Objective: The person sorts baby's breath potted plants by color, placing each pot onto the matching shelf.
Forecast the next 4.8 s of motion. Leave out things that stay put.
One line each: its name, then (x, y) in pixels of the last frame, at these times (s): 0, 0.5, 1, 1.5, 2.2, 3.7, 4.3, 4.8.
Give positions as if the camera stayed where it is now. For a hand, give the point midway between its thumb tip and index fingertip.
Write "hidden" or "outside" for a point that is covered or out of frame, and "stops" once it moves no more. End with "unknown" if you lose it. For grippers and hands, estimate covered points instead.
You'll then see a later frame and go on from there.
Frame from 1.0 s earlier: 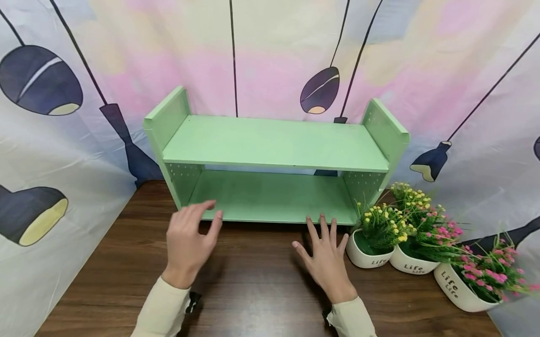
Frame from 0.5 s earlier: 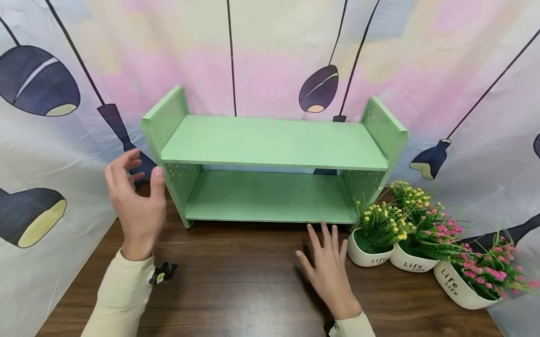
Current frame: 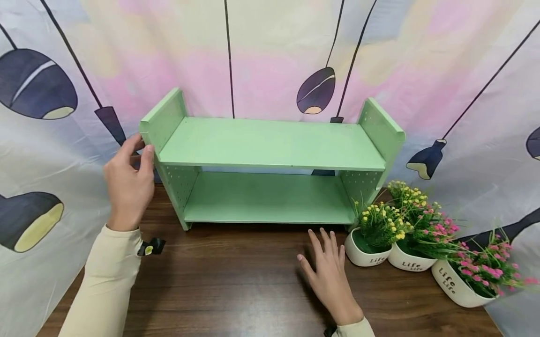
white pot with yellow flowers: (372, 241) (372, 241) (371, 239) (368, 238) (340, 233) (339, 235) (340, 237) (337, 230)
left hand: (142, 137) (149, 148) (150, 157) stops
right hand: (298, 244) (331, 245) (358, 256) (351, 257) (314, 252) (340, 254) (343, 256) (337, 251)

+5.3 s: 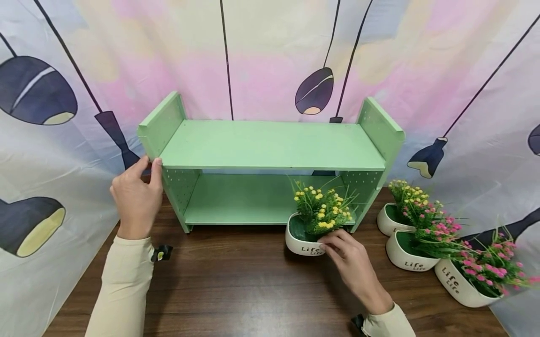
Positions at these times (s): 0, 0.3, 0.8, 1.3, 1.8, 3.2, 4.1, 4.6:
white pot with yellow flowers: (314, 226) (298, 223) (280, 222) (260, 217) (248, 207) (229, 196) stops
right hand: (313, 248) (298, 244) (280, 242) (259, 235) (245, 225) (227, 206) (230, 210) (254, 219)

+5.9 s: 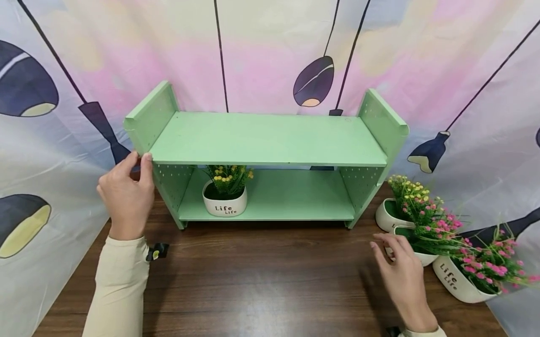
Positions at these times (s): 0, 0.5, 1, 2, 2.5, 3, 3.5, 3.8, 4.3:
white pot with pink flowers: (421, 240) (421, 240) (420, 241) (380, 242) (360, 234) stops
right hand: (366, 241) (399, 250) (411, 257) (369, 259) (346, 255) (351, 266) (369, 261) (365, 258) (358, 250)

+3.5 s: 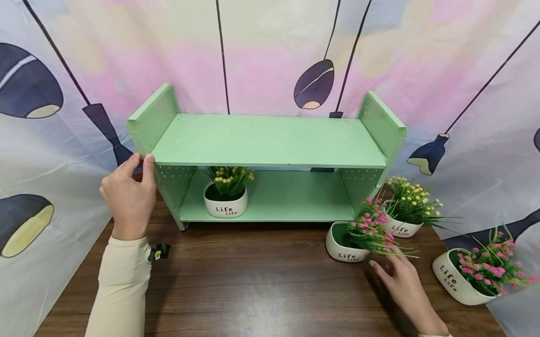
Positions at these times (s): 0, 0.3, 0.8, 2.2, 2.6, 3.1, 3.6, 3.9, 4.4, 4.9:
white pot with pink flowers: (358, 235) (358, 235) (358, 235) (328, 211) (322, 200) (321, 194) (320, 194) (318, 202) (312, 219) (294, 205)
right hand: (369, 262) (365, 259) (358, 251) (328, 223) (322, 210) (318, 201) (319, 204) (319, 214) (317, 238) (299, 225)

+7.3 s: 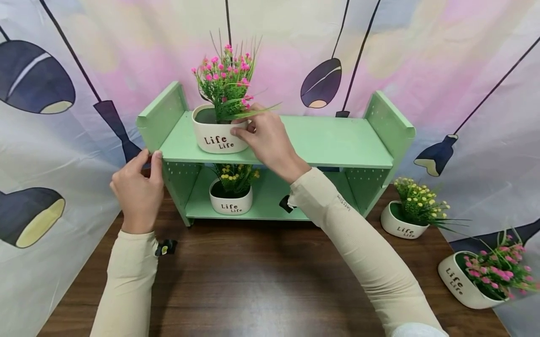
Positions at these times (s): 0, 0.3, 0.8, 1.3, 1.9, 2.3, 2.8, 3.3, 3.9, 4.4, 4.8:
left hand: (150, 156) (148, 155) (149, 155) (150, 155) (149, 158) (148, 147) (144, 130) (138, 117) stops
right hand: (224, 127) (225, 128) (225, 128) (250, 132) (355, 183) (398, 206) (406, 224) (414, 223) (411, 227) (410, 229) (405, 234)

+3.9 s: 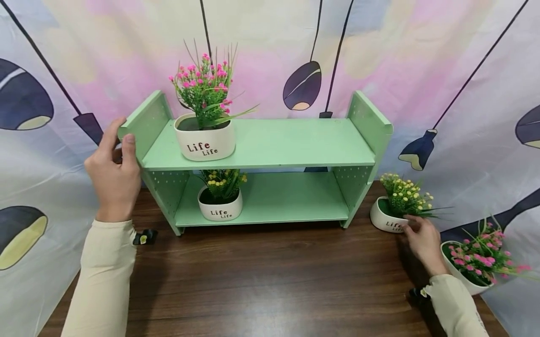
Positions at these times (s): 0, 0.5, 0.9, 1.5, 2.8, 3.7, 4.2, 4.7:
white pot with yellow flowers: (397, 207) (394, 208) (391, 213) (389, 221) (327, 210) (315, 193) stops
right hand: (399, 222) (398, 224) (394, 229) (392, 244) (334, 230) (317, 208) (314, 204) (314, 203)

